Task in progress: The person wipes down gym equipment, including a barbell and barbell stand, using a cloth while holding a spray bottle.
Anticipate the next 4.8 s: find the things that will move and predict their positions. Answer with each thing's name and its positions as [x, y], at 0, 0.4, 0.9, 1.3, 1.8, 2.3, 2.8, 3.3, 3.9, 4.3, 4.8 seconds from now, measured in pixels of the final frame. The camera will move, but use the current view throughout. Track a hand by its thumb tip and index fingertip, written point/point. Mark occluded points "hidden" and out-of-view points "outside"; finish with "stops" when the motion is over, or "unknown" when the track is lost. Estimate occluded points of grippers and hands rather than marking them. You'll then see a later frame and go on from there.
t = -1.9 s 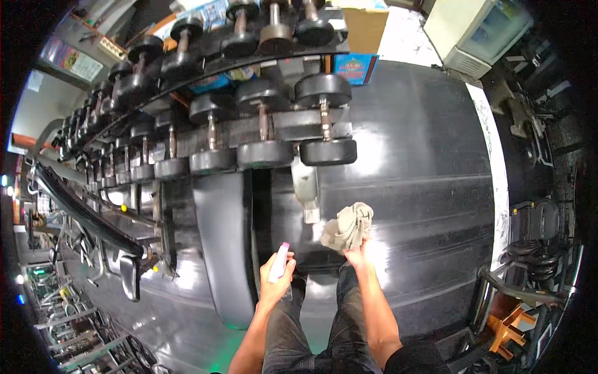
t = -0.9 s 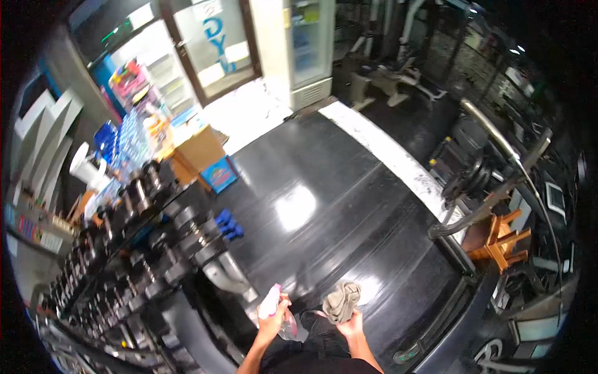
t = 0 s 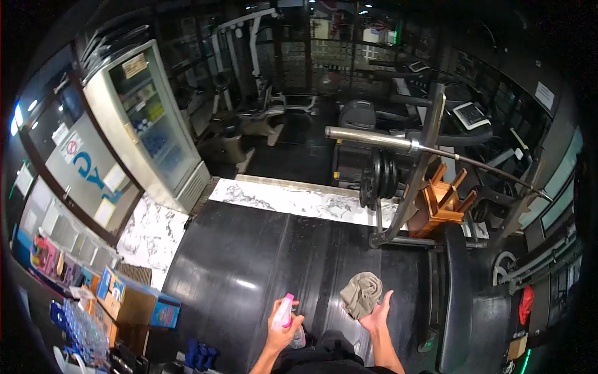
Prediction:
pink and white spray bottle: [284, 315] [291, 249] [311, 174] [317, 151] [321, 145] [331, 145] [352, 149] [335, 157] [320, 169] [318, 162] [325, 153]
gray-beige cleaning cloth: [362, 294] [363, 248] [371, 181] [369, 164] [371, 163] [371, 159] [381, 165] [367, 153] [337, 125] [395, 133] [361, 130]
left hand: [303, 315]/[296, 301] [307, 251]/[304, 237] [321, 171]/[318, 166] [327, 149]/[323, 145] [327, 143]/[326, 142] [336, 145]/[336, 143] [356, 148]/[357, 146] [342, 157]/[343, 155] [328, 169]/[329, 168] [326, 162]/[327, 161] [335, 153]/[336, 153]
right hand: [394, 287]/[363, 280] [380, 245]/[366, 234] [385, 177]/[372, 171] [382, 159]/[370, 154] [384, 160]/[374, 154] [385, 156]/[375, 151] [395, 163]/[385, 158] [376, 150]/[373, 152] [341, 137]/[335, 123] [393, 141]/[394, 132] [364, 138]/[359, 128]

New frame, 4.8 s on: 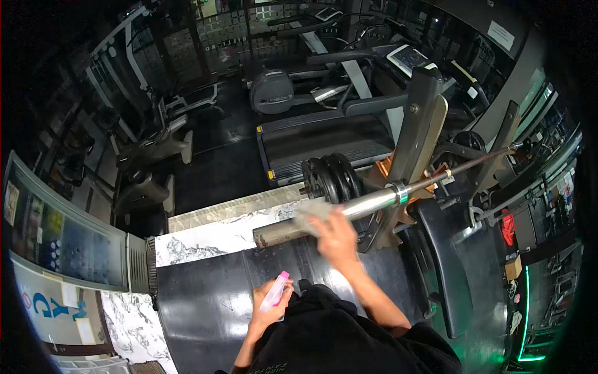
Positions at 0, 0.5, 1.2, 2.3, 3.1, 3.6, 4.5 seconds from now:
pink and white spray bottle: [275, 293] [268, 279] [266, 284] [275, 280] [260, 291] [286, 284] [287, 286]
gray-beige cleaning cloth: [316, 215] [317, 210] [381, 184] [330, 199] [273, 234] [380, 203] [347, 214]
left hand: [291, 286]/[290, 281] [283, 272]/[283, 265] [278, 274]/[277, 267] [289, 269]/[288, 266] [273, 278]/[271, 273] [301, 278]/[300, 271] [302, 275]/[302, 267]
right hand: [325, 228]/[313, 216] [317, 224]/[315, 209] [384, 195]/[381, 183] [344, 209]/[334, 200] [283, 249]/[268, 240] [373, 214]/[373, 205] [344, 225]/[341, 214]

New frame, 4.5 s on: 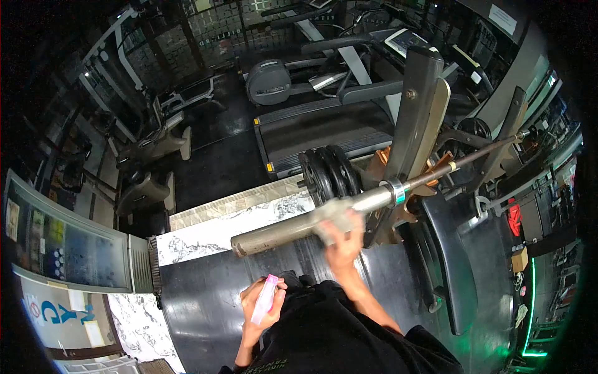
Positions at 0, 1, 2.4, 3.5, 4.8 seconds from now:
pink and white spray bottle: [264, 300] [280, 291] [287, 286] [268, 294] [251, 369]
gray-beige cleaning cloth: [334, 218] [373, 180] [371, 187] [302, 226] [311, 245]
left hand: [281, 288]/[280, 280] [299, 280]/[298, 272] [306, 278]/[305, 271] [279, 280]/[278, 275] [258, 358]/[254, 352]
right hand: [331, 230]/[327, 220] [374, 182]/[374, 176] [388, 193]/[378, 183] [303, 243]/[289, 226] [302, 257]/[308, 241]

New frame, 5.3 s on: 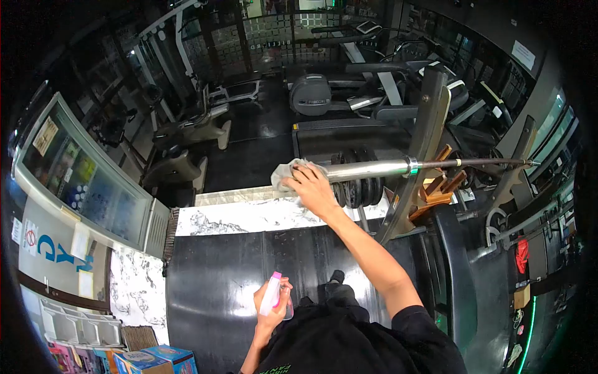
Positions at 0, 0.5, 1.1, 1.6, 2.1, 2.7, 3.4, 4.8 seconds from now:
pink and white spray bottle: [273, 295] [299, 273] [359, 232] [380, 214] [384, 179] [379, 114] [393, 131] [386, 102]
gray-beige cleaning cloth: [292, 176] [385, 164] [395, 163] [392, 172] [416, 144] [409, 151] [444, 175] [438, 96]
left hand: [287, 285]/[286, 278] [314, 265]/[314, 258] [370, 225]/[371, 221] [391, 206]/[380, 197] [398, 178]/[388, 167] [397, 121]/[397, 113] [399, 134]/[400, 133] [398, 107]/[400, 103]
right hand: [299, 185]/[288, 178] [385, 177]/[381, 164] [397, 177]/[394, 162] [397, 183]/[392, 171] [410, 154]/[416, 141] [412, 163]/[409, 148] [445, 178]/[454, 174] [432, 112]/[430, 101]

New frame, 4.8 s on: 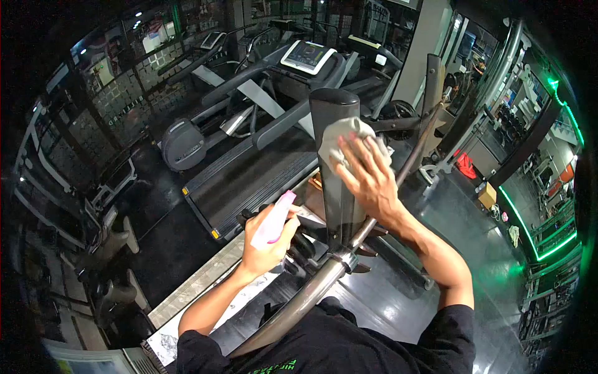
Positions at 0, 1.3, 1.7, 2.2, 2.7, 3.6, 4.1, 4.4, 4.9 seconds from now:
pink and white spray bottle: [274, 223] [280, 250] [305, 282] [335, 321] [337, 314] [301, 323] [311, 310] [307, 317] [305, 317]
gray-beige cleaning cloth: [349, 142] [358, 201] [322, 100] [324, 71] [295, 96] [307, 211] [335, 104] [360, 146] [337, 101]
left hand: [296, 220]/[296, 207] [306, 248]/[305, 223] [333, 272]/[330, 255] [356, 304]/[348, 293] [359, 299]/[352, 286] [324, 310]/[309, 294] [333, 300]/[317, 277] [327, 304]/[317, 286] [326, 308]/[317, 293]
right hand: [349, 175]/[340, 160] [382, 208]/[366, 207] [332, 97]/[320, 83] [312, 56]/[303, 60] [298, 100]/[289, 89] [309, 218]/[306, 215] [322, 137]/[309, 122] [349, 177]/[336, 162] [329, 134]/[314, 116]

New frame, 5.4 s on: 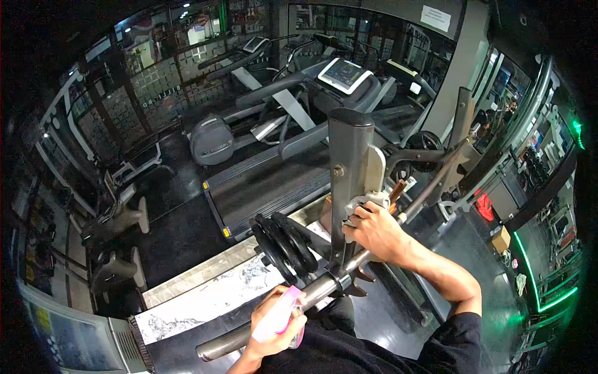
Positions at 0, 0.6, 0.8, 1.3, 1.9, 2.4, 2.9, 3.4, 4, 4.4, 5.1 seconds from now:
pink and white spray bottle: [278, 317] [276, 323] [277, 320] [286, 327] [299, 321] [291, 315] [292, 322] [295, 313] [294, 310] [303, 305] [294, 310]
gray-beige cleaning cloth: [365, 209] [364, 165] [351, 203] [329, 171] [362, 181] [344, 212] [335, 231] [360, 201] [381, 180] [380, 149] [398, 149]
left hand: [304, 315]/[300, 298] [302, 317]/[294, 306] [303, 314]/[296, 303] [314, 322]/[308, 317] [328, 320]/[323, 314] [316, 312]/[311, 306] [318, 320]/[313, 313] [322, 311]/[315, 306] [322, 306]/[316, 301] [329, 304]/[325, 298] [320, 307]/[318, 297]
right hand: [362, 233]/[353, 227] [357, 199]/[346, 189] [348, 227]/[342, 218] [318, 193]/[318, 181] [355, 210]/[344, 196] [340, 237]/[342, 232] [339, 249]/[340, 248] [362, 227]/[353, 221] [371, 215]/[364, 206] [387, 173]/[377, 151] [402, 149]/[399, 133]

